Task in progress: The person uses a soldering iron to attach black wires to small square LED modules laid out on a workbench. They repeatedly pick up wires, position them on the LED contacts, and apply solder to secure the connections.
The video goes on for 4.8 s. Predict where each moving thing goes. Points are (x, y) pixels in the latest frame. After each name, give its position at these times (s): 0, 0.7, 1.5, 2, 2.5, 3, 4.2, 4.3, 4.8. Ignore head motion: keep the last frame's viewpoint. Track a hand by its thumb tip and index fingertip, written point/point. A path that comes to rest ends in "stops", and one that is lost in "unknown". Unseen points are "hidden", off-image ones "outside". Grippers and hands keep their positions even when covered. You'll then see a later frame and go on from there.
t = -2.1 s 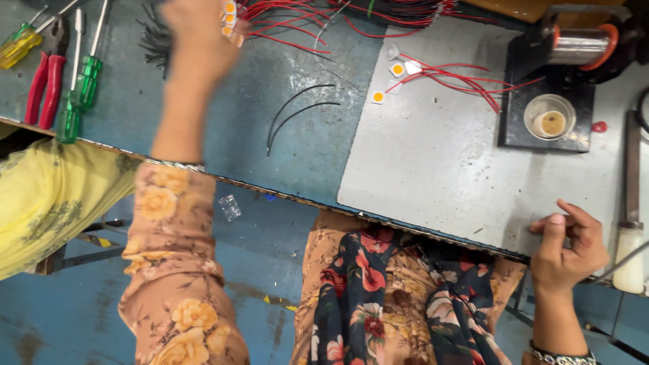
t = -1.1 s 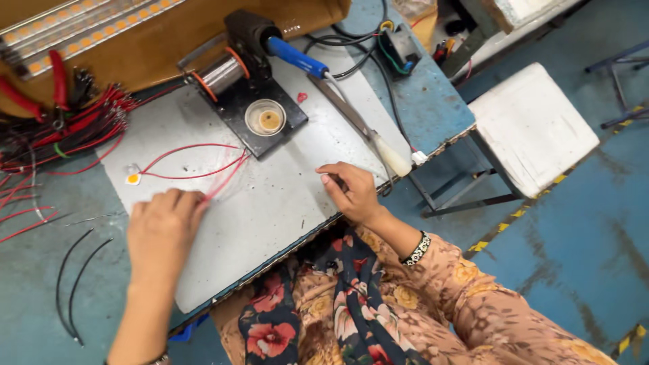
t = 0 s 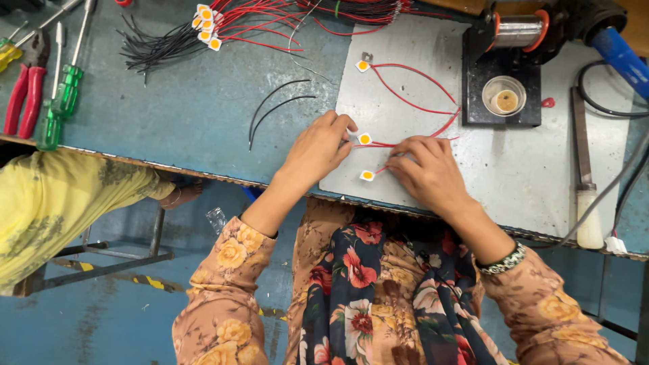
square LED module with red wire: (367, 175) (414, 180) (379, 165) (378, 171) (382, 178) stops
square LED module with red wire: (350, 135) (374, 154) (368, 156) stops
square LED module with red wire: (365, 139) (363, 122) stops
square LED module with red wire: (363, 66) (363, 66) (363, 66) (363, 66) (366, 60) (375, 81) (363, 101) stops
square LED module with red wire: (367, 57) (367, 57) (367, 57) (367, 57) hidden hidden (366, 77) (370, 83) (370, 83)
left hand: (350, 145)/(352, 131) (365, 158)/(373, 146) (364, 180)/(377, 169) (351, 153)/(365, 140) (363, 54)/(368, 48) (368, 75)/(375, 73) (362, 80)/(372, 66) (347, 55)/(348, 47) outside
right hand: (395, 171)/(392, 163) (442, 185)/(442, 181) (409, 168)/(401, 159) (418, 153)/(417, 142) (464, 195)/(467, 191) (471, 195)/(475, 190) stops

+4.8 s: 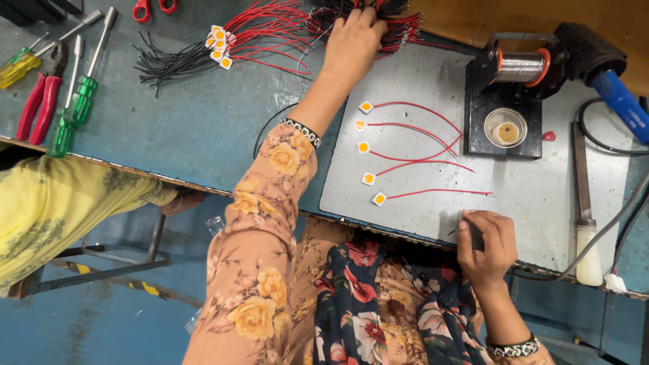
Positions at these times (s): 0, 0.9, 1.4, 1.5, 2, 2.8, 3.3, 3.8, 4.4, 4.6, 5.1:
bundle of black wires: (377, 8) outside (422, 26) (437, 43) (440, 222) (415, 217) (449, 239) (444, 216) (427, 217) (433, 221) (458, 227)
green rubber band: hidden hidden hidden (447, 41) (444, 206) (410, 201) (387, 150) hidden hidden hidden hidden
green rubber band: hidden hidden hidden (459, 45) (446, 211) (412, 203) (444, 224) (451, 201) (422, 184) (412, 177) (424, 100)
left hand: (378, 43)/(379, 32) outside unknown
right hand: (465, 219)/(467, 214) (474, 222)/(480, 217) (474, 218)/(480, 212) (486, 214)/(491, 202) (448, 215)/(425, 208) (415, 221)/(403, 202) (452, 238)/(428, 225) (452, 215)/(432, 215) (433, 220)/(407, 209) (443, 227)/(416, 218) (467, 229)/(437, 220)

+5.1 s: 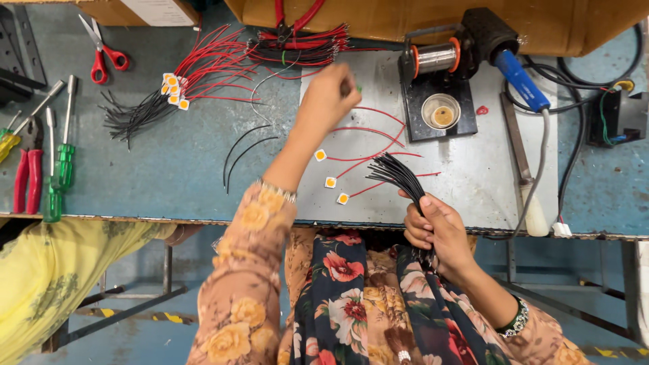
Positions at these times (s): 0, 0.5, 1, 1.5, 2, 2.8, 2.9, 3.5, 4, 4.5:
bundle of black wires: (418, 198) (428, 196) (402, 207) (390, 230) (383, 230) (389, 225) (390, 222) (390, 222) (397, 220) (409, 211)
green rubber band: (358, 89) (381, 69) stops
left hand: (352, 94)/(345, 89) (350, 61)/(357, 53) (368, 199)/(374, 151) (386, 189)/(397, 217) (369, 194)/(390, 191) (327, 158)/(350, 105) (313, 155)/(336, 104) (358, 149)/(367, 100) (360, 180)/(359, 156) (378, 206)/(382, 172)
right hand: (424, 198)/(399, 196) (435, 193)/(409, 189) (413, 201)/(385, 203) (392, 224)/(386, 235) (387, 210)/(382, 223) (372, 204)/(370, 216) (373, 202)/(370, 215) (373, 198)/(373, 212) (383, 194)/(381, 209) (385, 199)/(388, 214)

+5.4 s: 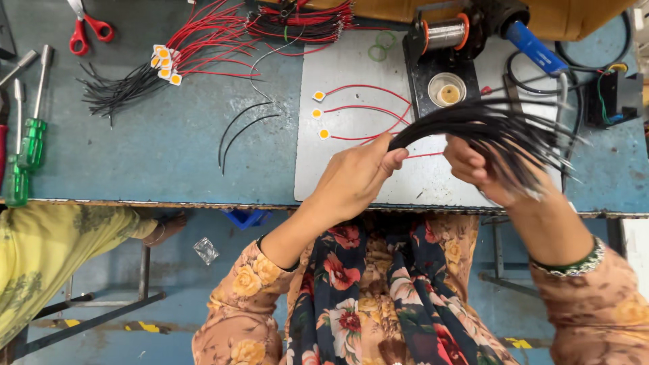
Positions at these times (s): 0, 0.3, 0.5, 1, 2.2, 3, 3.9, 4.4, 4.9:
bundle of black wires: (461, 120) (403, 84) (387, 83) (349, 98) (361, 119) (429, 127) (444, 163) (478, 139) (490, 117)
single black wire: hidden (437, 145) (451, 119) (344, 141) hidden hidden hidden hidden hidden
left hand: (402, 152)/(390, 155) (379, 129)/(385, 141) (369, 126)/(377, 143) (356, 123)/(371, 133) (365, 134)/(375, 141) (403, 165)/(405, 183) (359, 115)/(405, 101) (414, 169)/(408, 144) (416, 149)/(421, 142)
right hand: (492, 130)/(452, 141) (476, 103)/(444, 104) (484, 115)/(461, 107) (384, 147)/(382, 137) (376, 150)/(380, 148) (414, 116)/(415, 134) (429, 137)/(430, 164) (469, 107)/(461, 144) (484, 101)/(488, 135)

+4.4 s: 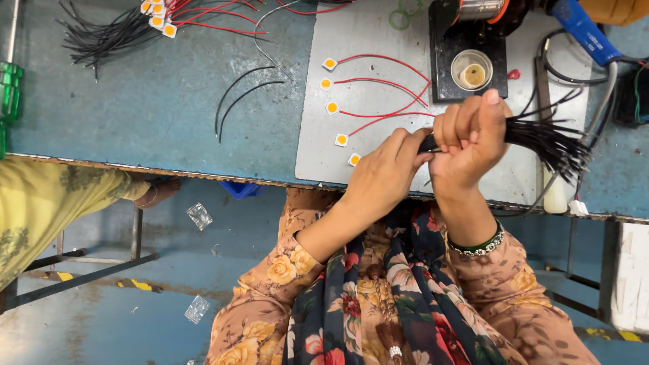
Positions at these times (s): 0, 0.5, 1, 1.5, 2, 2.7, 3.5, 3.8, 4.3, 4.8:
bundle of black wires: (502, 132) (517, 109) (522, 130) (594, 176) (600, 200) (590, 178) (482, 171) (475, 168) (478, 171) (541, 168)
small white cup of flux: (473, 76) (473, 76) (473, 76) (473, 76) (454, 86) (458, 121) (430, 171) (433, 173) (436, 170) (436, 169)
clear round plastic lid: (472, 70) (472, 70) (472, 70) (472, 70) (460, 82) (475, 130) stops
left hand: (428, 160)/(423, 132) (431, 137)/(436, 131) (407, 102)/(427, 58) (454, 112)/(452, 69) (437, 94)/(455, 73) (444, 135)/(454, 110) (432, 192)/(427, 160) stops
right hand: (498, 96)/(482, 136) (513, 90)/(511, 128) (513, 109)/(503, 146) (619, 155)/(577, 193) (612, 177)/(575, 214) (595, 154)/(563, 191) (472, 153)/(477, 175) (462, 154)/(478, 182) (462, 157)/(478, 185) (527, 149)/(522, 179)

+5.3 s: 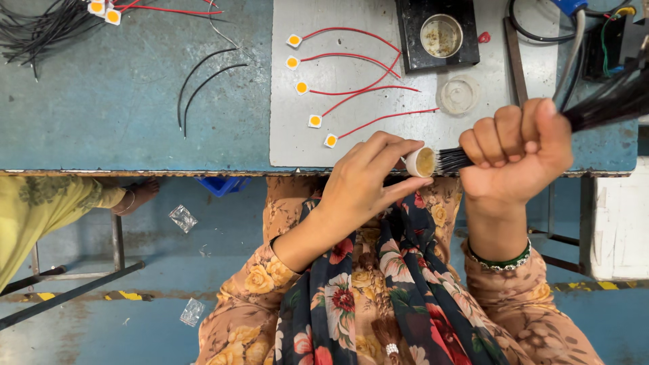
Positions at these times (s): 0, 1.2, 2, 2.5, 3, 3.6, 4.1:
bundle of black wires: (542, 130) (552, 151) outside (628, 213) (629, 211) (630, 215) (629, 219)
small white cup of flux: (422, 162) (422, 164) (451, 105) (469, 100) (477, 97) (490, 114) (461, 36)
clear round plastic lid: (457, 95) (457, 95) (457, 95) (469, 98) (476, 99) (488, 115) (468, 35)
left hand: (427, 182)/(417, 143) (423, 185)/(420, 145) (452, 123)/(452, 87) (461, 128)/(474, 72) (463, 131)/(484, 79) (477, 120)/(506, 87) (452, 66)/(469, 14)
right hand: (551, 102)/(530, 153) (560, 127)/(542, 168) outside outside/(646, 231) outside/(634, 230) outside/(645, 235) outside/(638, 237)

